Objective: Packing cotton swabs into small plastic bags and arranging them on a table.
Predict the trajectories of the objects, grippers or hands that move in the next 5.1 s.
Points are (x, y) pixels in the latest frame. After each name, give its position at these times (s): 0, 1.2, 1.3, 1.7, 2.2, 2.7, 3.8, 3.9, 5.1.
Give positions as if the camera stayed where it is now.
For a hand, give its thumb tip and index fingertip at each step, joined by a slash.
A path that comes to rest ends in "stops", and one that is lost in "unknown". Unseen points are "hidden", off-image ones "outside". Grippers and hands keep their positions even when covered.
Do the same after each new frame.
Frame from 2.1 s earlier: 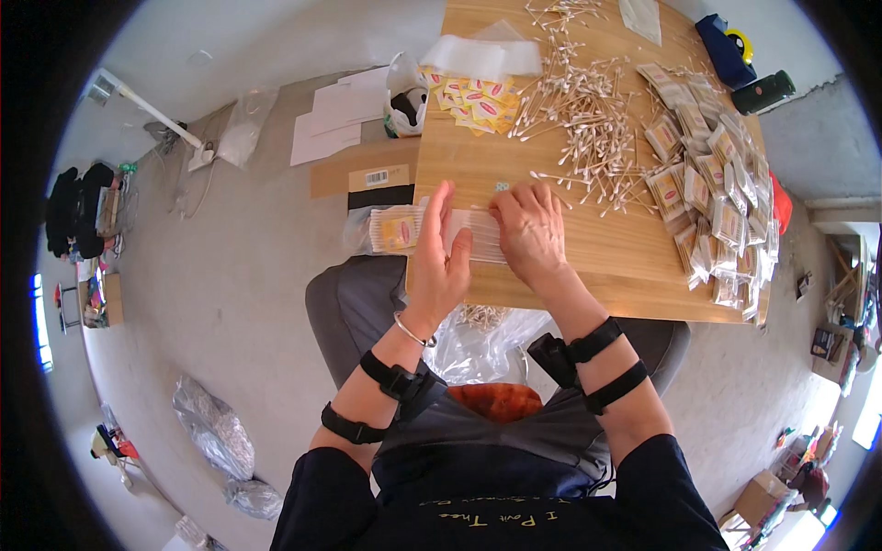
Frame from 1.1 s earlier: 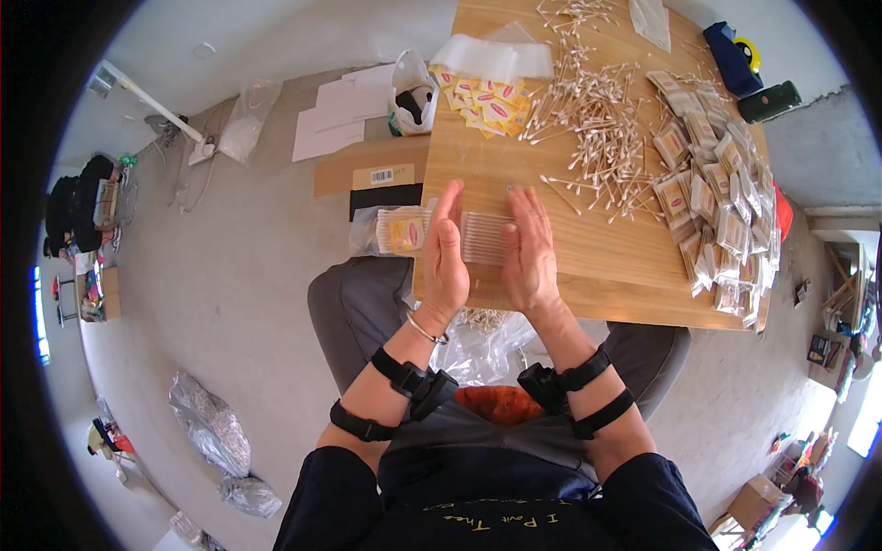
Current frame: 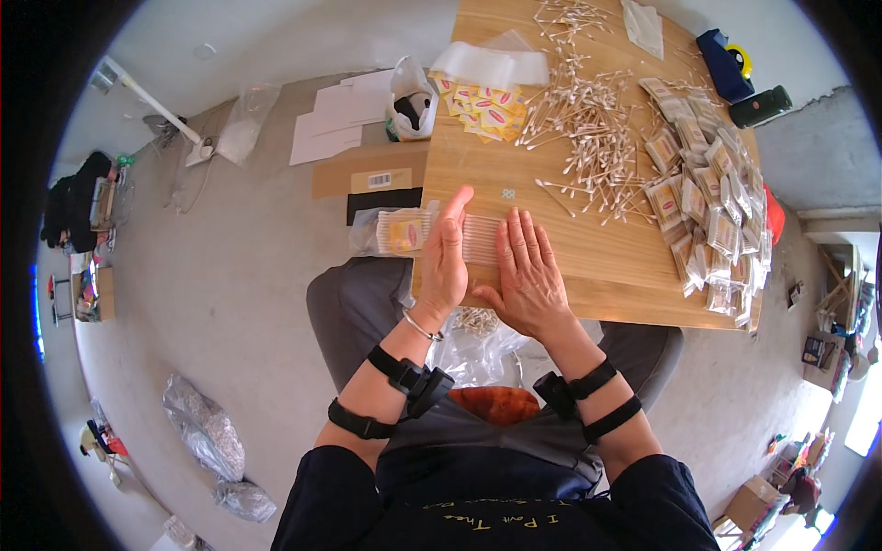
left hand: (447, 220)/(463, 187) (497, 294)/(484, 251) (499, 291)/(484, 248) (501, 287)/(484, 244) (505, 279)/(483, 238) (504, 273)/(485, 236) (485, 256)/(481, 218) (486, 257)/(481, 220) (425, 243)/(406, 195)

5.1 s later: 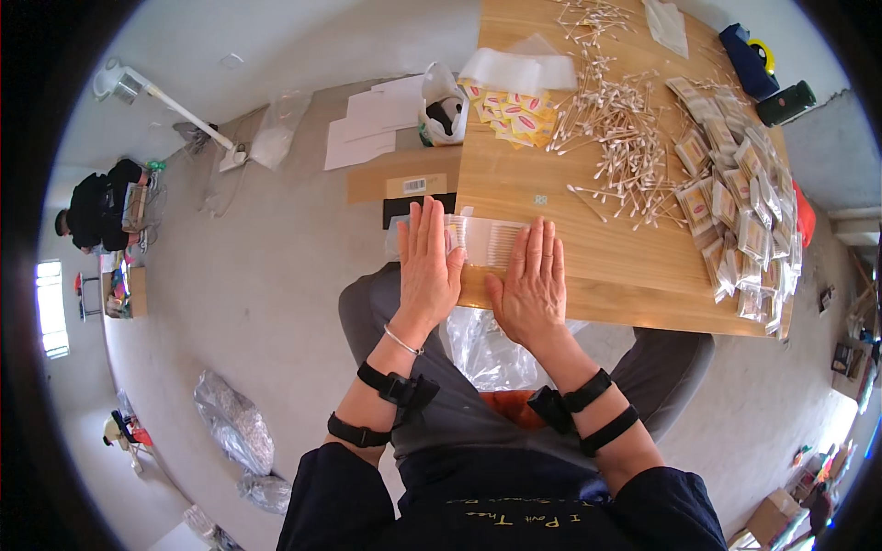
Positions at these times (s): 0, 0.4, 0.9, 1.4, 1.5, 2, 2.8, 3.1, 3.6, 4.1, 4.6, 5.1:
bunch of wooden cotton swabs: (506, 244) (488, 243) (477, 237) (472, 238) (472, 238) (474, 241) (446, 238) (440, 237) hidden hidden hidden hidden
clear swab bag with yellow label: (444, 236) (443, 237) (442, 238) (440, 239) (440, 239) (438, 239) (430, 236) stops
bunch of wooden cotton swabs: hidden hidden hidden hidden hidden hidden hidden hidden hidden (622, 214) (531, 251) hidden
right hand: (490, 276)/(528, 228) (472, 274)/(510, 224) (458, 271)/(495, 220) (448, 273)/(488, 221) (447, 274)/(486, 222) (502, 227)/(520, 194) (491, 227)/(495, 192) (474, 236)/(482, 196) (455, 238)/(487, 196) (607, 222)/(620, 209) (546, 269)/(545, 244) (582, 251)/(588, 230)

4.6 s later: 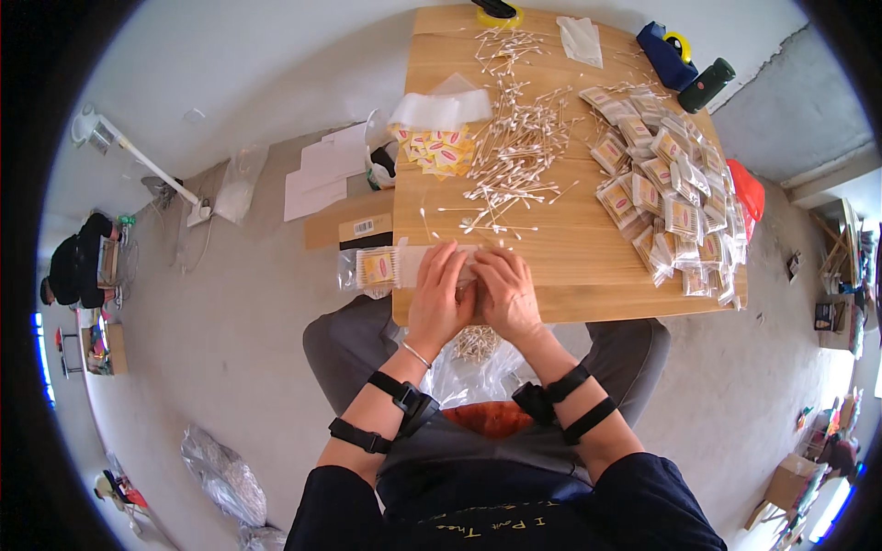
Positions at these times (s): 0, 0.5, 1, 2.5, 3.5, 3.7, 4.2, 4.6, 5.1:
left hand: (469, 285)/(463, 252) (428, 270)/(435, 235) (435, 248)/(433, 244) (479, 278)/(476, 269) (478, 276)/(472, 254) (478, 275)/(470, 247) (467, 267)/(462, 241) (459, 267)/(462, 256) (477, 276)/(473, 256)
right hand: (484, 284)/(480, 262) (515, 263)/(517, 243) (531, 265)/(532, 259) (543, 253)/(545, 244) (505, 242)/(494, 223) (512, 241)/(501, 218) (532, 239)/(523, 220) (525, 229)/(519, 222) (516, 230)/(516, 225)

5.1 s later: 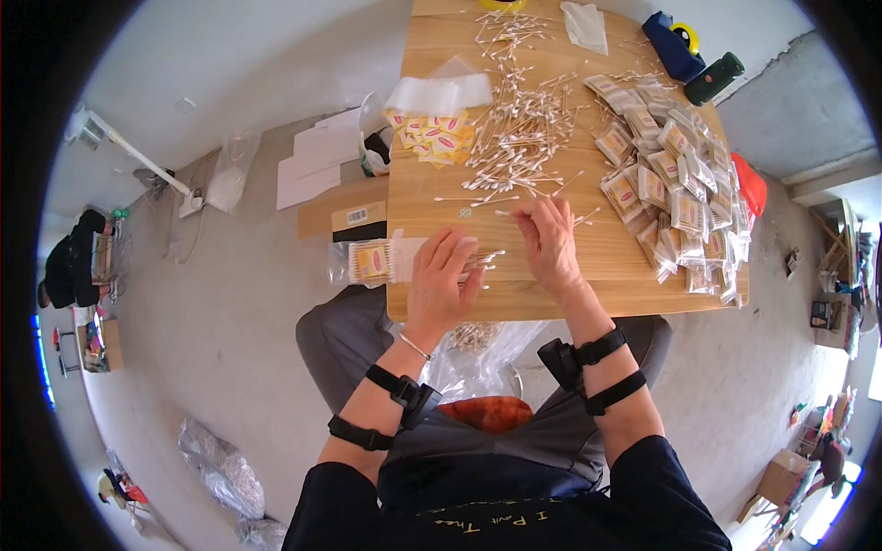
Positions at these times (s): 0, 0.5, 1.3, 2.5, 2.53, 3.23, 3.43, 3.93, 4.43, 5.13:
bunch of wooden cotton swabs: (477, 264) (477, 268) (468, 267) (449, 263) (449, 263) (461, 264) (462, 263) (465, 265) (458, 261) (456, 263)
left hand: (475, 270)/(471, 248) (480, 274)/(475, 258) (466, 269)/(458, 246) (425, 250)/(430, 226) (425, 250)/(429, 225) (411, 267)/(409, 230) (413, 270)/(412, 231) (418, 272)/(419, 234) (421, 275)/(423, 234) (406, 262)/(414, 224)
right hand: (516, 222)/(516, 216) (503, 305)/(499, 299) (483, 255)/(476, 242) (443, 300)/(465, 241) (443, 296)/(465, 238) (459, 309)/(469, 254) (455, 321)/(468, 261) (476, 289)/(495, 238) (480, 265)/(500, 222) (493, 267)/(517, 226)

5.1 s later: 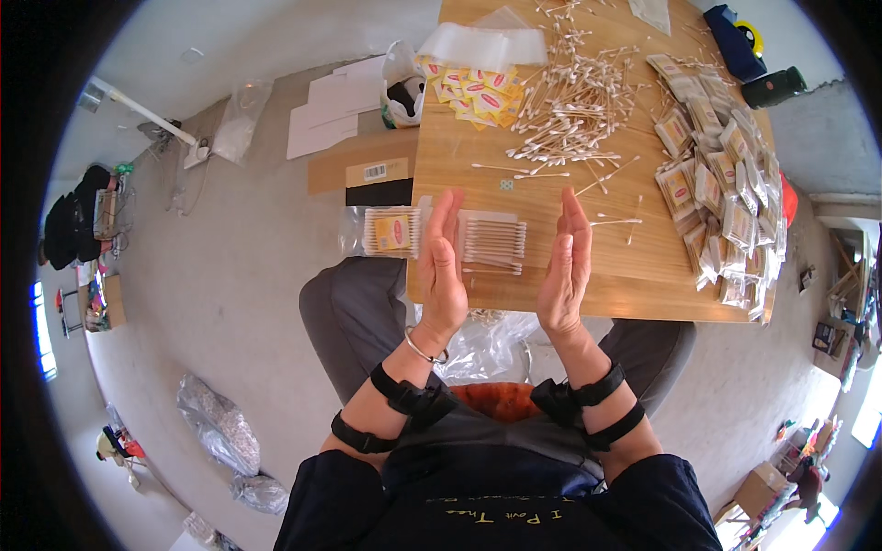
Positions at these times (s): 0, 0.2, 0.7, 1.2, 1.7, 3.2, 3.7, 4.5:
right hand: (532, 250)/(564, 207) (529, 256)/(562, 214) (512, 243)/(540, 194) (513, 247)/(516, 244) (511, 247)/(513, 240) (517, 216)/(511, 205) (553, 206)/(545, 192) (532, 209)/(529, 183)

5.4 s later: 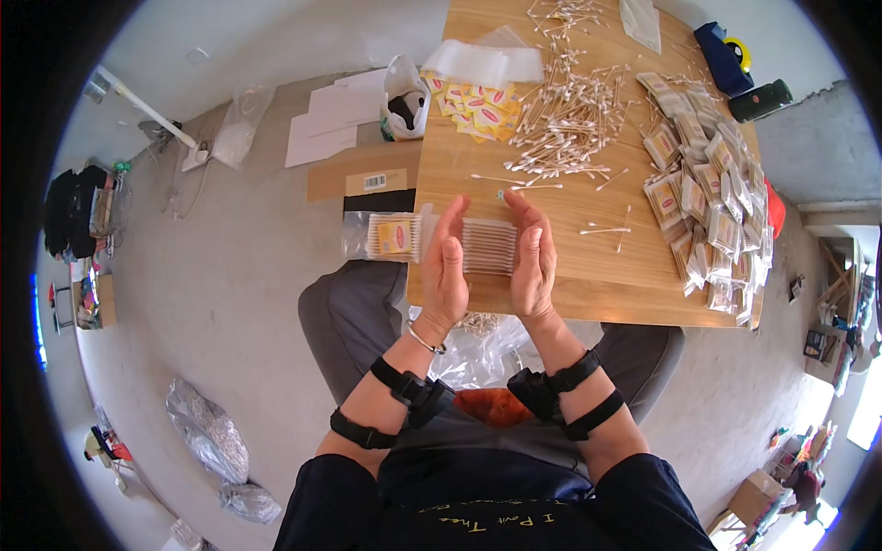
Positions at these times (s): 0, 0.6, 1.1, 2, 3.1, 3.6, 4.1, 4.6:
left hand: (448, 238)/(457, 199) (441, 234)/(455, 194) (492, 303)/(483, 267) (506, 300)/(485, 253) (503, 280)/(483, 239) (493, 270)/(482, 230) (483, 266)/(480, 224) (483, 263)/(477, 229)
right hand: (536, 226)/(515, 197) (461, 300)/(502, 227) (476, 290)/(502, 223) (483, 285)/(503, 224) (477, 281)/(501, 225) (475, 283)/(501, 224) (464, 300)/(499, 224) (463, 300)/(498, 232)

